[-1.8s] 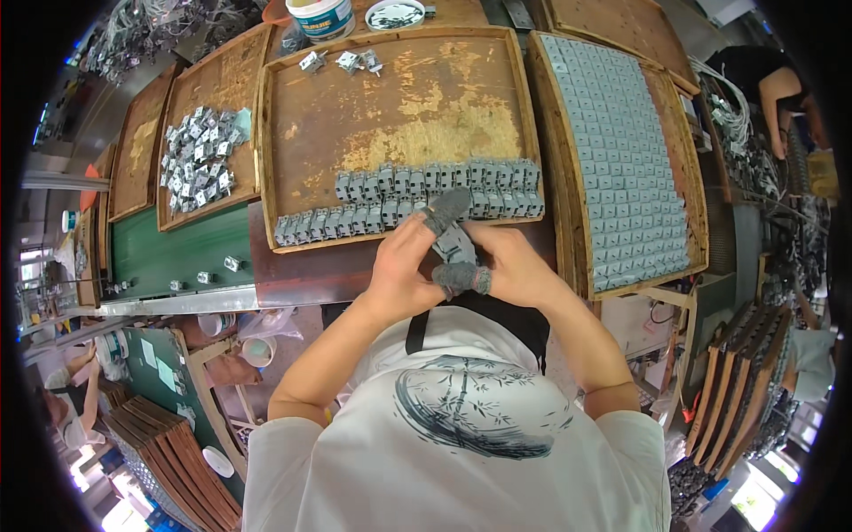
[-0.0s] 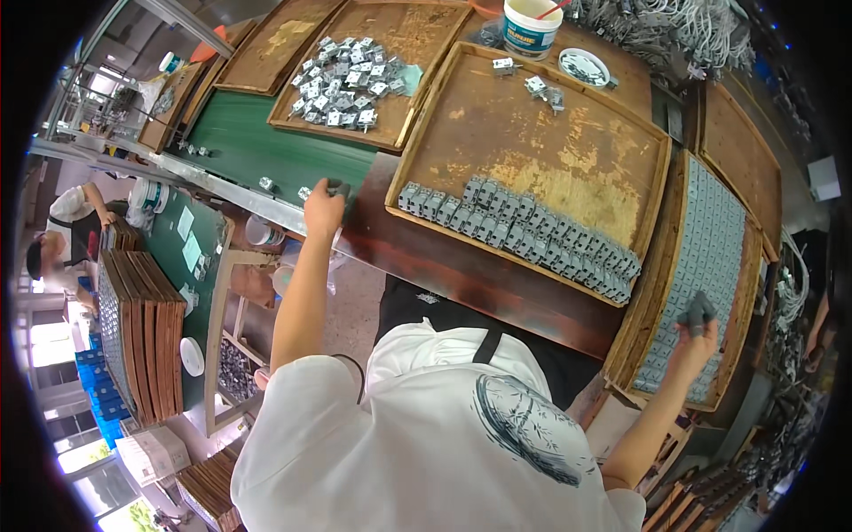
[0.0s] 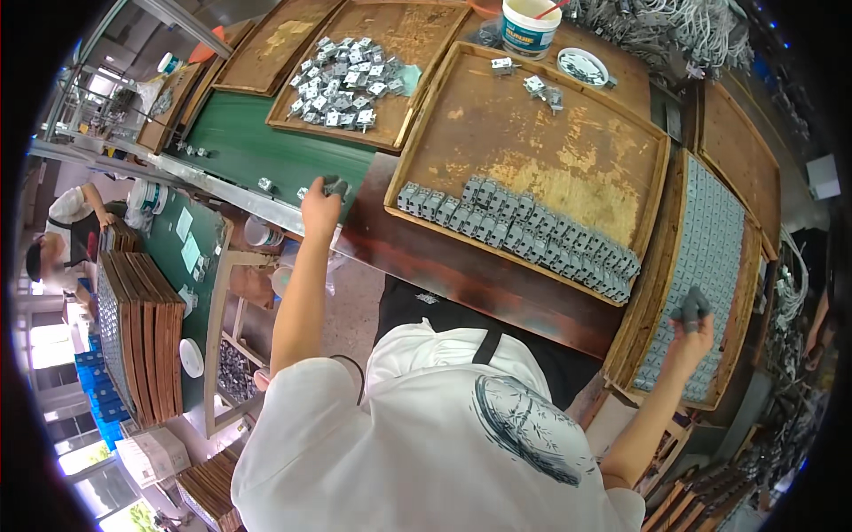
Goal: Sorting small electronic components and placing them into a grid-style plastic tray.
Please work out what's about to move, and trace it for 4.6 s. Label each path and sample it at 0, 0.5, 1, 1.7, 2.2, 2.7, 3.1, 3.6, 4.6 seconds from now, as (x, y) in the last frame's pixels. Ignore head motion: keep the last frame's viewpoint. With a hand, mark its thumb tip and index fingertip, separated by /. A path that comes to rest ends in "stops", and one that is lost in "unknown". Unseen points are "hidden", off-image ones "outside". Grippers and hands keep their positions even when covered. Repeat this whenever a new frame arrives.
small metal switch body: (332, 186) (548, 260) (576, 279) (566, 255) (459, 175) (456, 185) stops
small metal switch body: (304, 194) (304, 194) (304, 194) (304, 194) (304, 194) (304, 194) (323, 194) (552, 259) (583, 304)
small gray square cover: (692, 309) (562, 278) (573, 285) (564, 260) (463, 176) (456, 186) stops
small gray square cover: hidden hidden hidden hidden hidden (729, 363) (694, 323) (567, 283) (576, 309)
left hand: (337, 195)/(333, 183) (517, 270)/(528, 235) (538, 304)/(561, 251) (521, 265)/(549, 244) (431, 173)/(452, 170) (368, 167)/(365, 146) (331, 195)/(328, 188) (532, 271)/(545, 237) (555, 328)/(594, 285)
right hand: (691, 307)/(697, 293) (547, 291)/(574, 282) (561, 299)/(577, 292) (621, 318)/(627, 303) (713, 359)/(718, 354) (730, 359)/(733, 356) (695, 318)/(701, 303) (565, 294)/(582, 284) (560, 318)/(576, 289)

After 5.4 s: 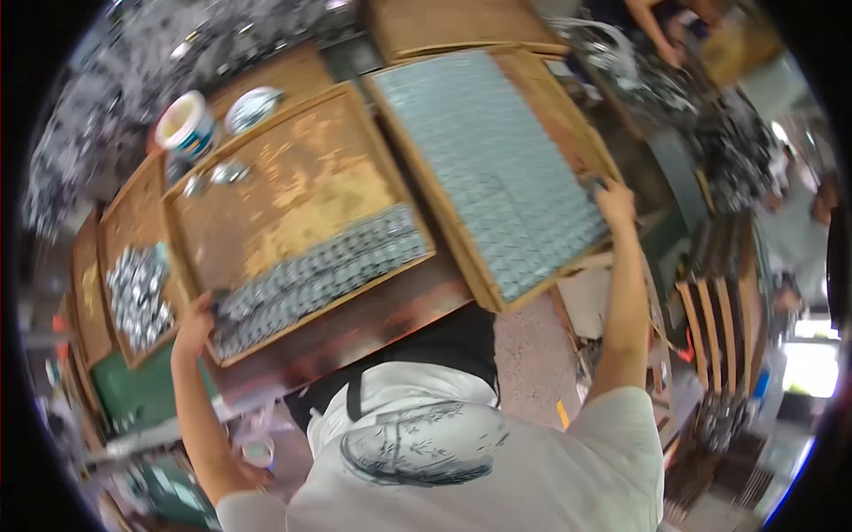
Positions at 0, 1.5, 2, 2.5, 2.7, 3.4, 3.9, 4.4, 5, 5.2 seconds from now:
small metal switch body: hidden (293, 330) (335, 309) (340, 296) (347, 301) (353, 299) (362, 290) (374, 317) (375, 334) (362, 333)
small gray square cover: (594, 189) (341, 307) (366, 300) (361, 293) (373, 295) (377, 294) (376, 288) (388, 315) (393, 339) (395, 337)
left hand: (212, 316)/(223, 293) (318, 334)/(305, 301) (350, 322)/(344, 290) (346, 316)/(335, 268) (355, 313)/(348, 277) (358, 308)/(354, 273) (361, 309)/(366, 277) (391, 333)/(379, 281) (408, 353)/(383, 298) (405, 356)/(379, 296)
right hand: (599, 185)/(604, 179) (352, 317)/(355, 297) (389, 310)/(385, 295) (376, 305)/(373, 288) (387, 306)/(387, 288) (393, 303)/(392, 291) (398, 295)/(395, 286) (384, 325)/(389, 299) (397, 356)/(395, 326) (394, 358)/(399, 326)

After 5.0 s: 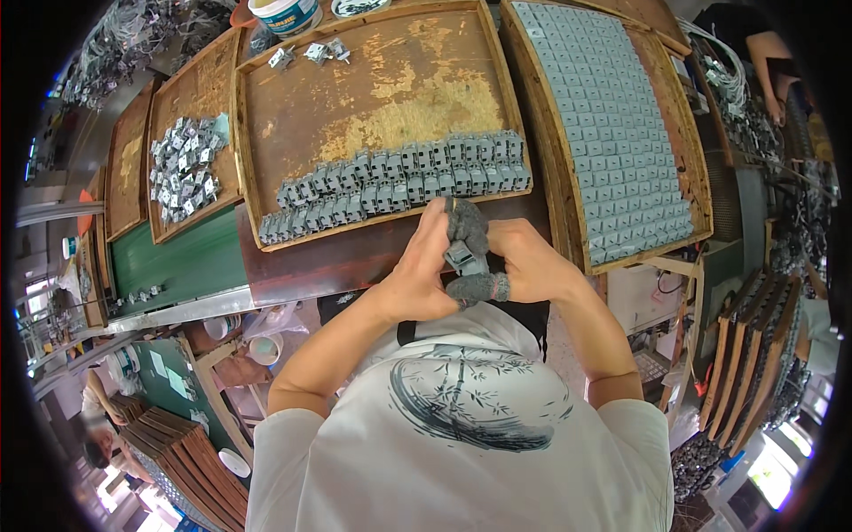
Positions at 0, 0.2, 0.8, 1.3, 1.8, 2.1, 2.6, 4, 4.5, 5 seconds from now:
small metal switch body: (459, 255) (453, 249) (456, 232) (462, 223) (463, 215) (461, 217) (439, 242) (261, 193) (274, 198) (274, 198)
small gray square cover: (470, 266) (474, 265) (487, 234) (483, 226) (480, 219) (471, 222) (445, 246) (261, 193) (274, 198) (274, 198)
small gray square cover: hidden hidden hidden hidden hidden hidden hidden (692, 210) (708, 195) (612, 150)
left hand: (481, 285)/(476, 219) (483, 288)/(473, 215) (448, 251)/(463, 219) (458, 239)/(466, 210) (458, 231)/(465, 203) (454, 250)/(454, 202) (451, 264)/(454, 209) (257, 202)/(263, 173) (223, 187)/(212, 185) (203, 174)/(198, 173)
right hand: (468, 286)/(471, 254) (469, 287)/(479, 254) (484, 253)/(495, 225) (492, 243)/(502, 229) (486, 234)/(494, 219) (478, 241)/(482, 219) (434, 267)/(448, 238) (692, 212)/(695, 200) (707, 190)/(708, 180) (595, 153)/(596, 135)

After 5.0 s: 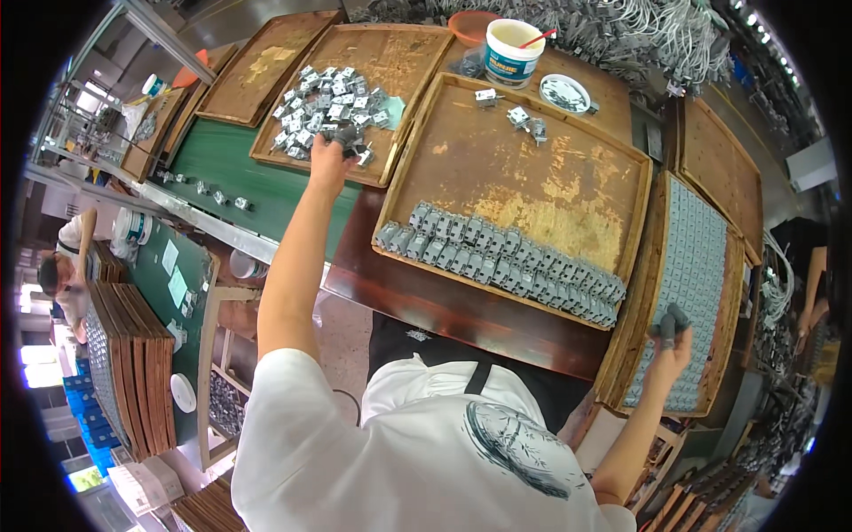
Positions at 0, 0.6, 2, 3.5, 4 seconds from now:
small metal switch body: (334, 136) (526, 292) (418, 199) (406, 207) (406, 207)
small gray square cover: (672, 323) (553, 316) (419, 204) (406, 207) (406, 207)
small gray square cover: hidden hidden hidden (714, 393) (670, 336)
left hand: (349, 135)/(343, 130) (521, 308)/(534, 272) (422, 221)/(431, 188) (356, 164)/(351, 147) (366, 147)/(365, 128)
right hand: (666, 322)/(672, 309) (545, 329)/(565, 309) (580, 324)/(584, 310) (719, 388)/(723, 383) (669, 333)/(673, 317)

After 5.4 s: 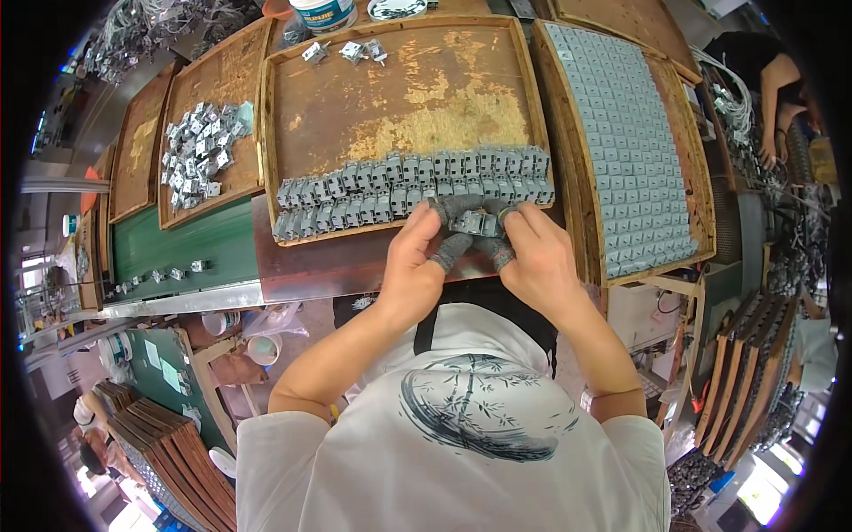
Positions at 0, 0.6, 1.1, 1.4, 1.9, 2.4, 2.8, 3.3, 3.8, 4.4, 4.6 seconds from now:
small metal switch body: (469, 222) (466, 237) (302, 214) (255, 192) (266, 197) hidden hidden hidden hidden hidden hidden
small metal switch body: hidden hidden hidden hidden hidden hidden hidden (249, 162) (449, 173) (507, 205) (517, 211)
small gray square cover: (489, 226) (481, 241) (332, 214) (272, 188) (283, 193) hidden hidden hidden hidden hidden hidden
small gray square cover: hidden hidden hidden hidden hidden hidden hidden (688, 246) (667, 218) (544, 215) (539, 219)
left hand: (465, 240)/(474, 202) (471, 265)/(470, 219) (338, 220)/(323, 179) (259, 202)/(261, 173) (269, 205)/(283, 181) (222, 248)/(212, 249) (209, 235)/(208, 235) (248, 172)/(249, 156) (449, 193)/(444, 161) (492, 225)/(496, 189) (504, 234)/(512, 195)
right hand: (501, 239)/(504, 224) (463, 260)/(476, 236) (388, 234)/(405, 216) (319, 207)/(319, 175) (317, 207)/(314, 176) (533, 177)/(536, 167) (703, 257)/(706, 252) (688, 254)/(694, 244) (665, 213)/(663, 195) (531, 235)/(557, 214) (532, 237)/(552, 217)

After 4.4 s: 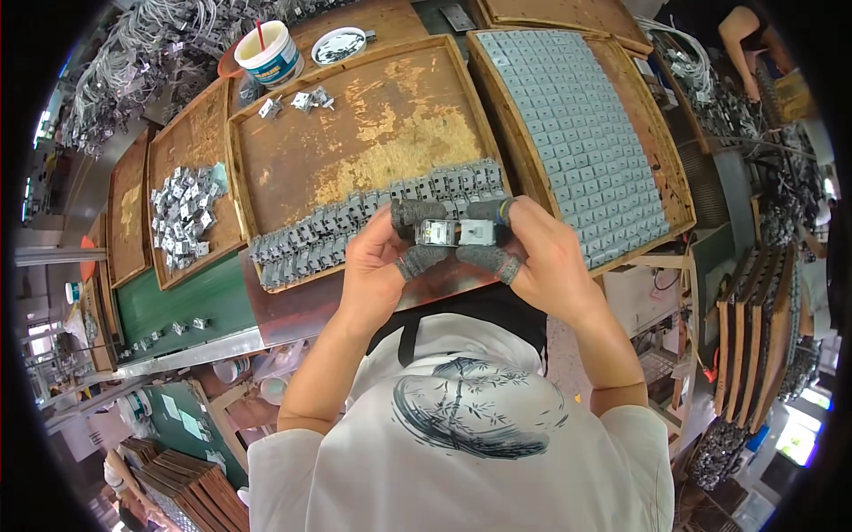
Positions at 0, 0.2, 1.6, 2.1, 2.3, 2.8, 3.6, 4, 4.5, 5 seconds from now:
small metal switch body: (435, 233) (451, 234) (481, 137) (474, 145) (483, 145) stops
small metal switch body: (322, 98) (322, 98) (322, 98) (322, 98) (322, 98) (335, 99) (355, 100) (356, 114) (434, 180) (470, 193)
small gray square cover: (477, 233) (473, 237) (485, 142) (474, 145) (483, 145) stops
small gray square cover: hidden hidden hidden (573, 46) (584, 49) (560, 50) (556, 162) (529, 163) (474, 188) (488, 198)
left hand: (439, 248)/(437, 214) (454, 254)/(455, 216) (476, 167)/(472, 135) (465, 166)/(462, 146) (442, 142)/(438, 116) (336, 117)/(323, 104) (349, 105)/(348, 78) (353, 123)/(355, 104) (433, 200)/(440, 162) (467, 213)/(473, 179)
right hand: (479, 250)/(500, 225) (483, 251)/(497, 229) (541, 157)/(557, 162) (579, 48)/(586, 48) (584, 43)/(593, 43) (557, 46)/(557, 37) (543, 163)/(543, 152) (517, 164)/(520, 146) (476, 202)/(492, 181) (502, 212)/(504, 196)

